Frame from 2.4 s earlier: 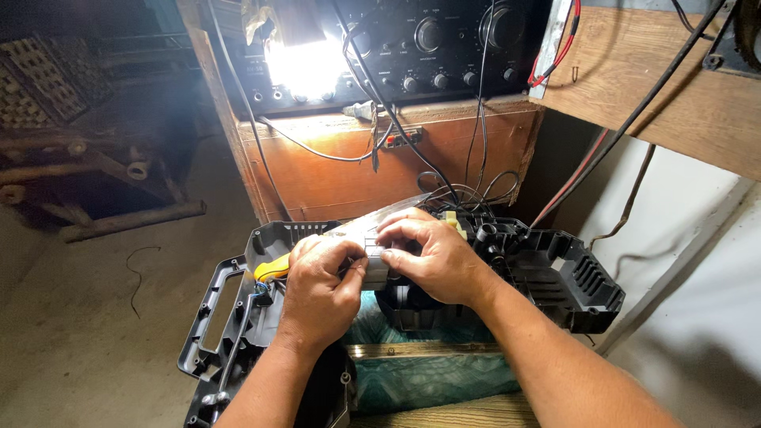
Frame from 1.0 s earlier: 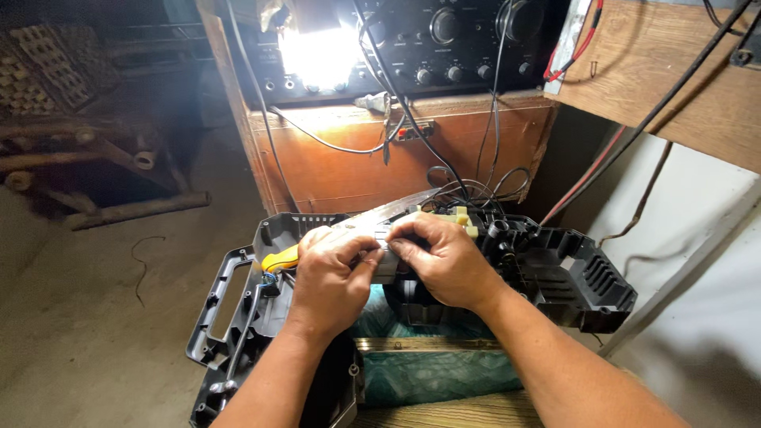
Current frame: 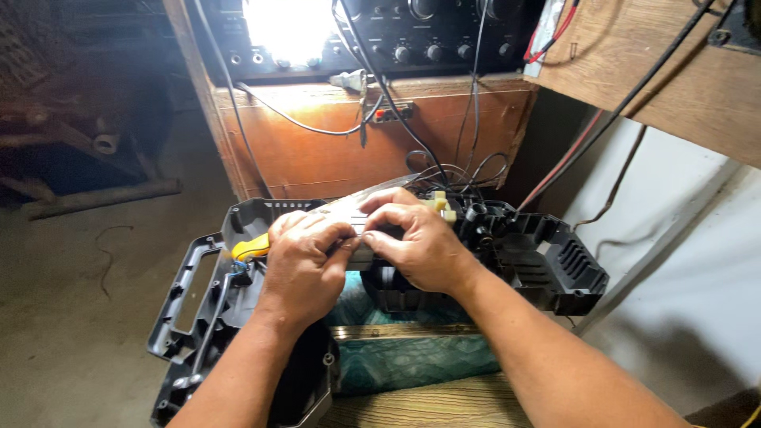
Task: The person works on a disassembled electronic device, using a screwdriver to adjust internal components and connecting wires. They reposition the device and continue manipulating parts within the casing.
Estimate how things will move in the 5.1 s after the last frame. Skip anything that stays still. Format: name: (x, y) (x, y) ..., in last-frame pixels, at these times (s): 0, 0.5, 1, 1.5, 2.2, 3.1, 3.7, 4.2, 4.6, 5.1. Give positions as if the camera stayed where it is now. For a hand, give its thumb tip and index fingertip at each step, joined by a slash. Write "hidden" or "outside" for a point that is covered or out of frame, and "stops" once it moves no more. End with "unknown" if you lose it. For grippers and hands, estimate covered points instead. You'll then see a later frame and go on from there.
right hand: (366, 241)/(368, 238) (367, 239)/(367, 238) (372, 241)/(372, 240) (387, 238)/(385, 234) (378, 244)/(379, 236) (381, 238)/(381, 232) (381, 241)/(384, 235) (378, 233)/(370, 218) (377, 233)/(379, 229) (381, 223)/(383, 229)

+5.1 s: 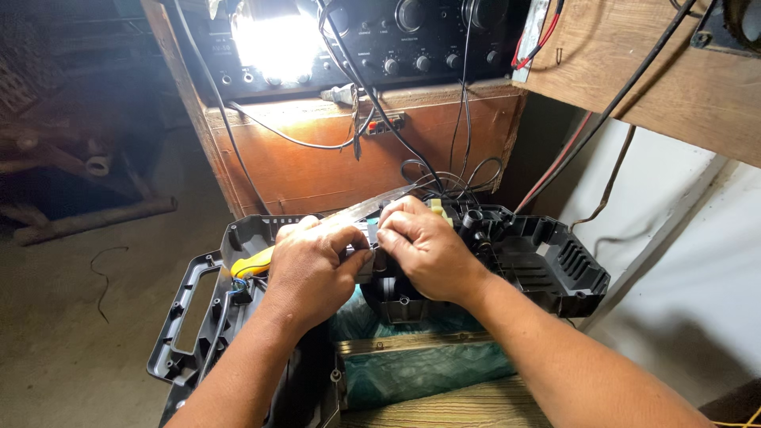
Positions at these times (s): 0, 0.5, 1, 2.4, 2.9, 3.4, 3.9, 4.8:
thin black motor wire: (373, 246) (370, 247) (372, 249) (369, 250) (374, 251) (374, 252) (373, 249) (359, 271)
left hand: (369, 257)/(363, 250) (370, 256)/(362, 250) (370, 257)/(359, 254) (361, 263)/(360, 250) (364, 260)/(362, 251) (371, 267)/(358, 256) (368, 260)/(362, 254) (336, 254)/(347, 239)
right hand: (380, 235)/(382, 242) (377, 243)/(376, 242) (377, 237)/(378, 248) (383, 251)/(385, 247) (384, 255)/(385, 250) (383, 252)/(385, 249) (382, 253)/(377, 238) (375, 263)/(377, 257)

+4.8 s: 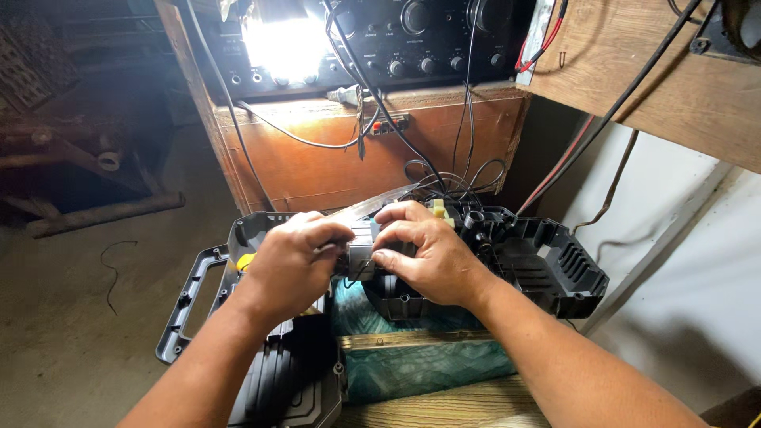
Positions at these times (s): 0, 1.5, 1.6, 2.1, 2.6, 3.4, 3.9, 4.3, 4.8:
thin black motor wire: (360, 267) (349, 245) (349, 243) (352, 241) (354, 246) (351, 244) stops
left hand: (337, 250)/(349, 236) (351, 251)/(354, 239) (352, 247)/(357, 242) (347, 247)/(349, 253) (347, 249)/(347, 253) (351, 248)/(351, 246) (349, 245)/(352, 240) (349, 245)/(352, 243) (339, 248)/(339, 242)
right hand: (376, 260)/(378, 253) (354, 242)/(350, 236) (357, 239)/(350, 236) (366, 244)/(352, 226) (364, 250)/(354, 221) (358, 250)/(350, 240) (358, 249)/(344, 232) stops

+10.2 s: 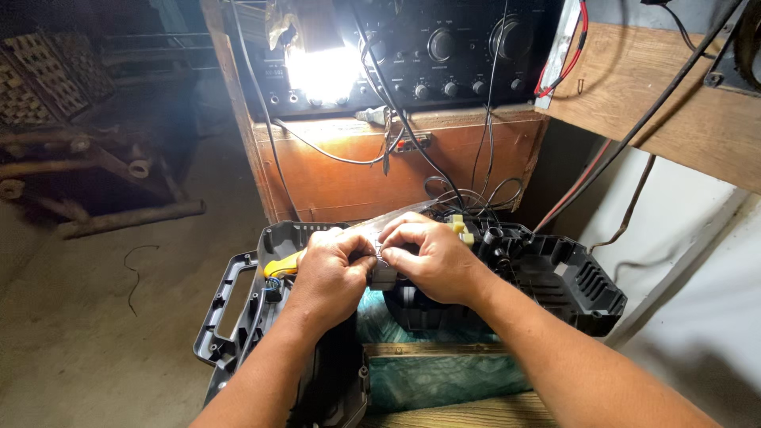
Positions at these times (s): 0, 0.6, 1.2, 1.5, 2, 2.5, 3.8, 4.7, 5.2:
right hand: (384, 256)/(383, 255) (375, 246)/(385, 256) (399, 257)/(372, 247) (386, 262)/(372, 245) (382, 260)/(378, 252) (380, 250)/(385, 250) (395, 258)/(372, 247) (380, 256)/(384, 259) (387, 268)/(378, 247)

